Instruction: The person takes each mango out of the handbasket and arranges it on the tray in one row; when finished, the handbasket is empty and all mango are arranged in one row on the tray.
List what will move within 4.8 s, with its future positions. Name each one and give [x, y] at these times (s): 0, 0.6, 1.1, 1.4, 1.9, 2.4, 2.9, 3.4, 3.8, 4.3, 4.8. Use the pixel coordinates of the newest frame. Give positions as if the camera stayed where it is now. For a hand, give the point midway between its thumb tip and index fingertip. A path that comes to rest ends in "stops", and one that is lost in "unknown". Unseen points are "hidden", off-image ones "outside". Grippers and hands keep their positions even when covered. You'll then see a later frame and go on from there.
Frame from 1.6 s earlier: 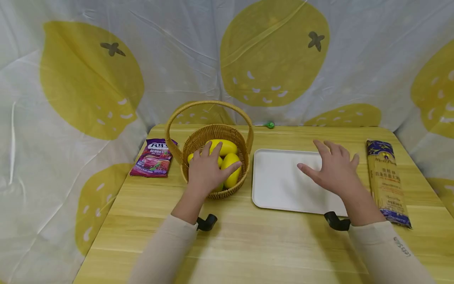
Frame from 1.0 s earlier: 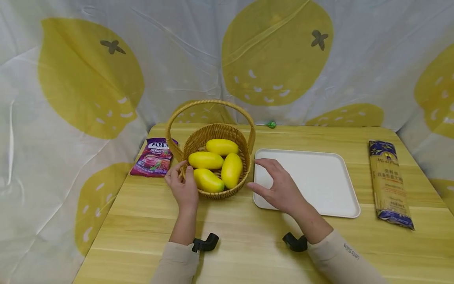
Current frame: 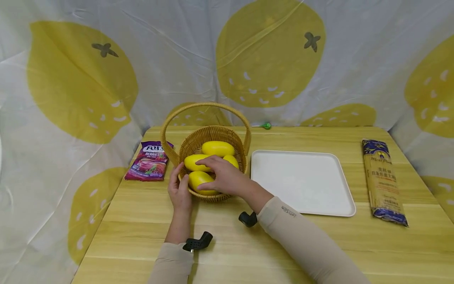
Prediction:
yellow mango: [202, 183] [202, 183] [202, 182] [203, 182] [202, 183] [202, 181] [207, 175] [219, 180] [228, 185] [247, 190] [267, 171]
right hand: [192, 177] [191, 179] [191, 180] [192, 181] [193, 183] [193, 181] [199, 173] [212, 178] [222, 182] [241, 185] [263, 160]

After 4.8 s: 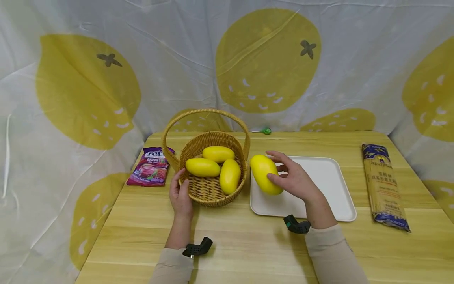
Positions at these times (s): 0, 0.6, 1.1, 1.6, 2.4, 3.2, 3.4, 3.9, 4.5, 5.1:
yellow mango: [266, 174] [269, 170] [266, 173] [263, 176] [262, 178] [261, 179] [261, 179] [253, 181] stops
right hand: [262, 164] [264, 162] [262, 164] [259, 167] [259, 169] [260, 170] [259, 170] [258, 170] [251, 172] [212, 181]

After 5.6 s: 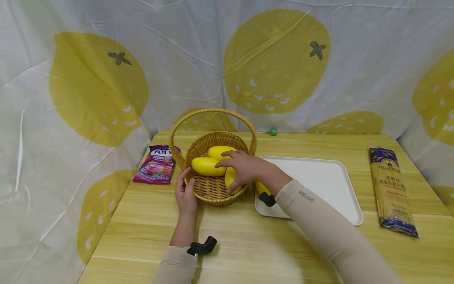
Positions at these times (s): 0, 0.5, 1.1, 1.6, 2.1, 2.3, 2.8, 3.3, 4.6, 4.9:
yellow mango: [232, 177] [232, 178] [231, 179] [231, 179] [231, 180] [231, 180] [228, 176] [229, 175] [282, 181] [286, 178]
right hand: [217, 180] [218, 181] [220, 183] [220, 184] [220, 185] [220, 185] [217, 179] [218, 178] [271, 172] [276, 168]

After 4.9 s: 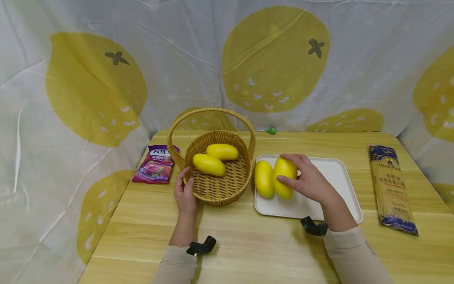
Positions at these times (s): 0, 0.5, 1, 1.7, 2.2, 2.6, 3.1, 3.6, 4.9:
right hand: [275, 167] [279, 166] [280, 165] [283, 168] [283, 168] [283, 169] [282, 169] [283, 169] [200, 157]

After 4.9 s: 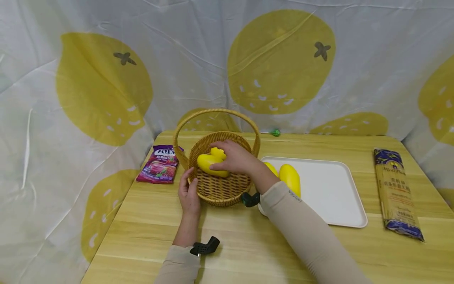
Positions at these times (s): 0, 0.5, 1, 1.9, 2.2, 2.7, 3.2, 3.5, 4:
yellow mango: [213, 166] [213, 165] [213, 166] [212, 167] [212, 167] [213, 167] [218, 166] [227, 169] [243, 186]
right hand: [205, 157] [198, 162] [198, 164] [199, 166] [199, 166] [202, 164] [209, 162] [219, 165] [232, 183]

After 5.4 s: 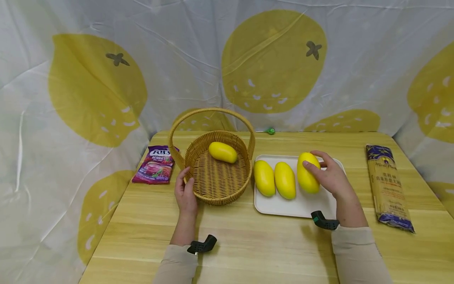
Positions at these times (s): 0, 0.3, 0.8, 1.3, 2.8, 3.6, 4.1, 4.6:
yellow mango: [309, 173] [308, 176] [307, 181] stops
right hand: [304, 156] [305, 160] [302, 165] [301, 167] [304, 163] [264, 170] [217, 167] [203, 150]

